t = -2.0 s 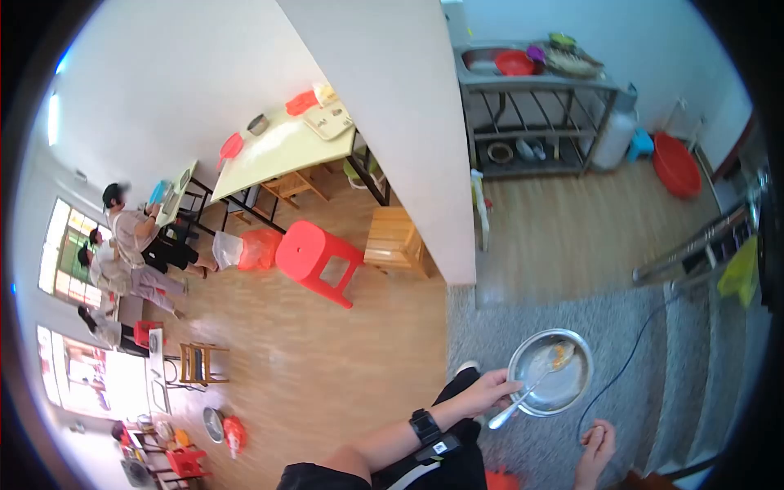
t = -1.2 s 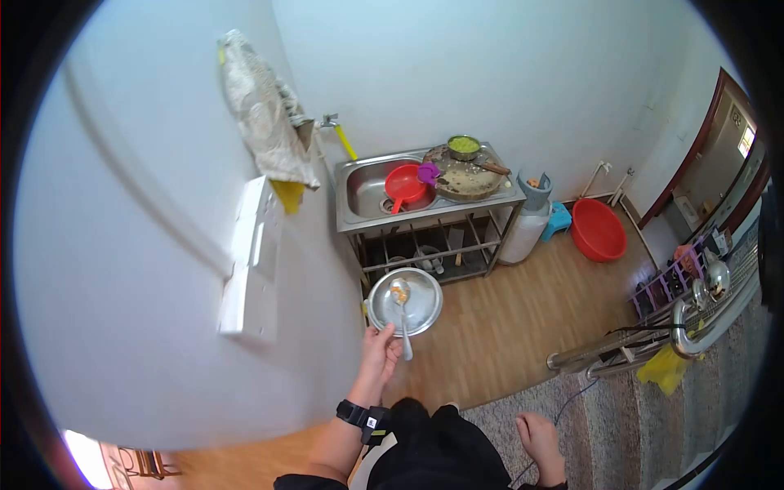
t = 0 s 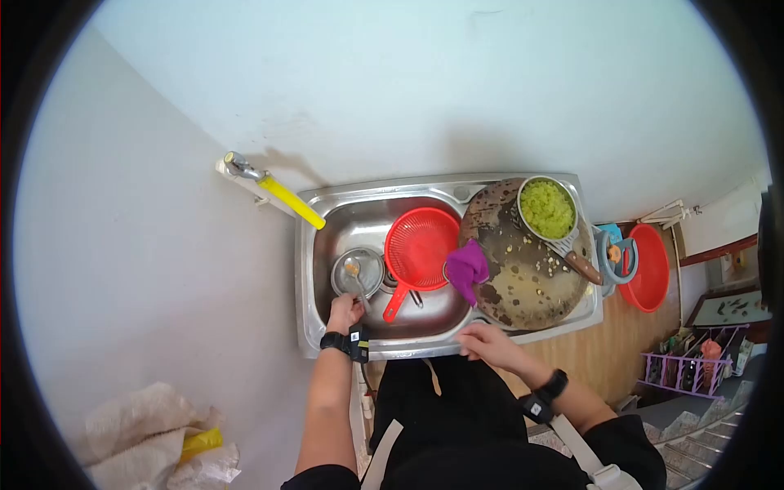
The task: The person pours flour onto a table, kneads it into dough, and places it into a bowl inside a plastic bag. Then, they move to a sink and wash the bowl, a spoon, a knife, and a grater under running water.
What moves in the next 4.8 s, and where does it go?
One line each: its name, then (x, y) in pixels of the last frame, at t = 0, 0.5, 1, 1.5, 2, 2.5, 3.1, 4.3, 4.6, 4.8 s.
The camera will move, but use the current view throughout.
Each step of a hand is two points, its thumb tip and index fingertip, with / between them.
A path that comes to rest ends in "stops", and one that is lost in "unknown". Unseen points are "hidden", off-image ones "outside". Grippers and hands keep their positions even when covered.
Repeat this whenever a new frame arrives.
red plastic colander: (424, 249) (419, 244) (400, 237) (647, 242) (630, 248) (629, 249) (629, 249) hidden hidden hidden
purple cloth: (467, 268) (467, 268) (467, 268) (467, 268) (467, 268) (470, 264) (519, 279) (519, 279) hidden hidden
left hand: (354, 293)/(356, 292) (328, 290)/(328, 286) (309, 278)/(313, 273) (354, 292)/(352, 288) (423, 307)/(412, 303) (481, 269)/(464, 251) (427, 280)/(420, 276) outside outside outside
right hand: (463, 339)/(462, 340) (428, 275)/(421, 288) (432, 272)/(436, 286) (651, 272)/(649, 283) (640, 268)/(639, 282) (648, 287)/(639, 298) (608, 278)/(603, 275) (370, 441)/(368, 439) outside outside

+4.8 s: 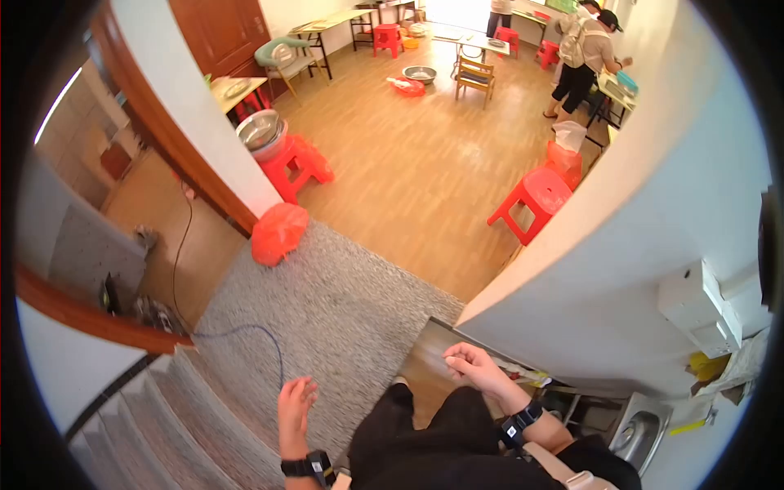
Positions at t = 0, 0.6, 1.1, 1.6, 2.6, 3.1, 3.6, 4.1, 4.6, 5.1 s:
small red plastic bag: hidden (676, 241) (676, 241) (676, 241) (676, 241) (676, 241) (681, 238) (672, 201) (657, 169) (651, 159)
left hand: (301, 382)/(304, 379) (276, 167)/(277, 167) (330, 101)/(333, 104) (448, 69)/(448, 72) (614, 107)/(614, 110) (650, 154)/(649, 157) (664, 177)/(663, 181) (668, 191)/(671, 199) (654, 158)/(653, 167) (645, 151)/(646, 156)
right hand: (452, 355)/(448, 353) (375, 151)/(374, 156) (457, 82)/(456, 86) (529, 95)/(529, 98) (620, 141)/(620, 143) (657, 211)/(657, 216) (672, 231)/(672, 235) (679, 222)/(678, 225) (659, 241)/(661, 244) (671, 232)/(673, 235)

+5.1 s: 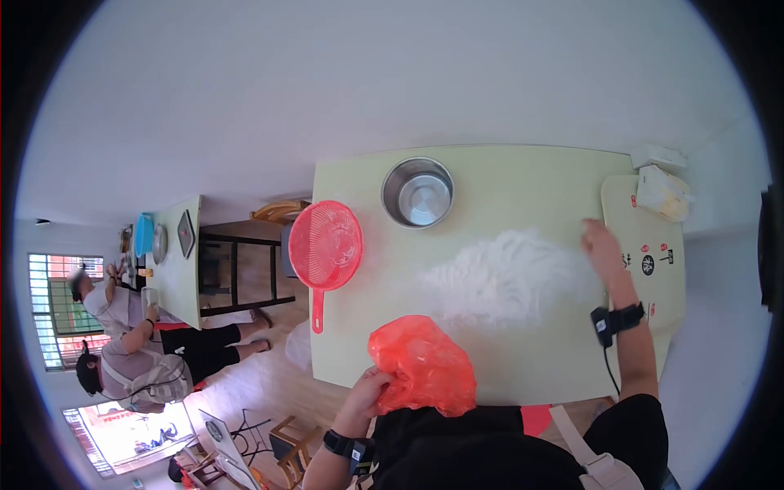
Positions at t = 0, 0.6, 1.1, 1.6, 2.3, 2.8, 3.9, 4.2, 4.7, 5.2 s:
small red plastic bag: (424, 365) (388, 390) (390, 422) (416, 482) (377, 481) (300, 443) (344, 449) (328, 431) (312, 405) (314, 410)
left hand: (393, 378)/(403, 363) (383, 383)/(395, 363) (394, 408)/(405, 406) (416, 473)/(421, 458) (378, 482)/(382, 477) (301, 438)/(301, 438) (283, 391)/(288, 390) (289, 380)/(291, 379) (304, 365)/(299, 357) (307, 365)/(309, 366)
right hand: (585, 236)/(585, 222) (408, 397)/(403, 381) (385, 445)/(382, 434) outside/(413, 489) outside (368, 475)/(368, 468) (348, 451)/(348, 444) (332, 433)/(333, 428) (316, 409)/(318, 404) (316, 414)/(320, 409)

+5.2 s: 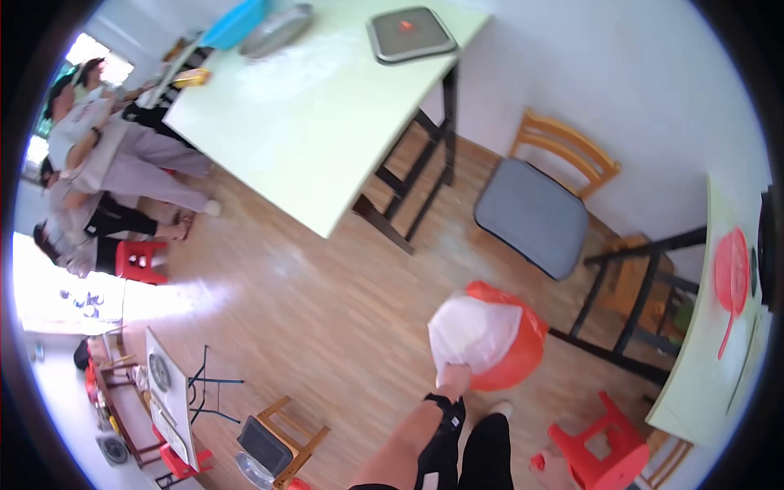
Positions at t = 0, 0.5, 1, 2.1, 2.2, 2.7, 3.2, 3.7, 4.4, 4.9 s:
small red plastic bag: (538, 462) (552, 471) (559, 489) outside outside outside outside outside outside (423, 460)
left hand: (464, 372)/(463, 374) (473, 368)/(468, 365) (488, 376)/(482, 377) (373, 462)/(368, 454) (353, 469)/(349, 461) (343, 487)/(340, 482) outside outside (325, 484)/(320, 472) (233, 302)/(225, 272)
right hand: (530, 467)/(538, 459) (552, 470)/(555, 466) (557, 489)/(560, 486) outside outside outside outside outside outside (414, 464)/(428, 449)

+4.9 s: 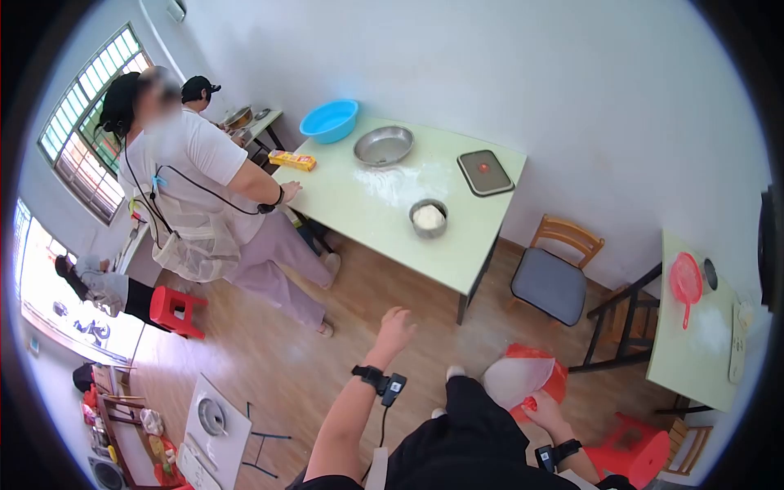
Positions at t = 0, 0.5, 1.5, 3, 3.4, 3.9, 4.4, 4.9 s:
small red plastic bag: (528, 405) (482, 260) (364, 171) (383, 130) (370, 124) (337, 136) (350, 147) (355, 164)
small steel pot with dough: (429, 218) (431, 216) (344, 114) (316, 133) (315, 131) (333, 111) (340, 130) (340, 130)
blue plastic basin: (330, 121) (330, 121) (330, 121) (390, 104) (367, 107) (332, 125) stops
left hand: (413, 327)/(407, 310) (431, 232)/(430, 222) (332, 122)/(337, 119) (297, 134)/(303, 130) (297, 134)/(302, 130) (320, 109)/(328, 113) (330, 127)/(329, 128) (341, 134)/(344, 120)
right hand: (524, 409)/(529, 398) (476, 262)/(481, 256) (360, 168)/(369, 172) (391, 124)/(391, 125) (377, 122)/(373, 118) (340, 129)/(341, 132) (351, 140)/(358, 143) (361, 157)/(362, 160)

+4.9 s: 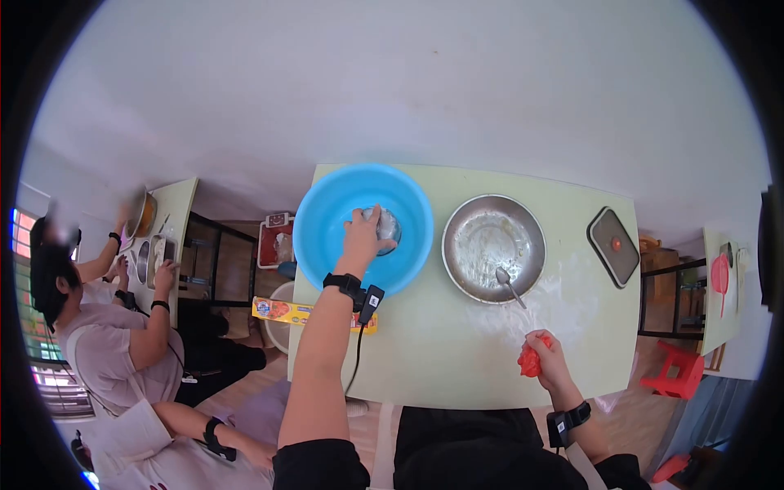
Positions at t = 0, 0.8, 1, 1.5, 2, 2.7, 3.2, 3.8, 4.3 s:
small red plastic bag: (532, 358) (592, 383) (598, 391) (609, 404) (608, 429) (627, 488) (638, 484) (686, 437) (721, 365)
wide steel basin: (492, 249) (492, 249) (492, 249) (492, 249) (499, 254) (643, 353) (697, 359) (714, 346) (708, 322)
metal spoon: (510, 287) (510, 287) (510, 287) (510, 287) (516, 294) (641, 384) (691, 378) (710, 359) (707, 336)
left hand: (393, 245)/(377, 205) (506, 380)/(496, 364) (510, 397)/(498, 381) (480, 321)/(476, 318) (489, 300)/(488, 302) (636, 396)/(632, 397) (695, 380)/(694, 379) (714, 360)/(713, 361) (711, 340)/(709, 343)
right hand: (531, 337)/(529, 339) (594, 367)/(592, 368) (599, 376)/(597, 376) (611, 389)/(610, 389) (616, 414)/(615, 416) (635, 481)/(633, 482) (644, 479)/(643, 480) (689, 432)/(688, 433) (722, 359)/(723, 362)

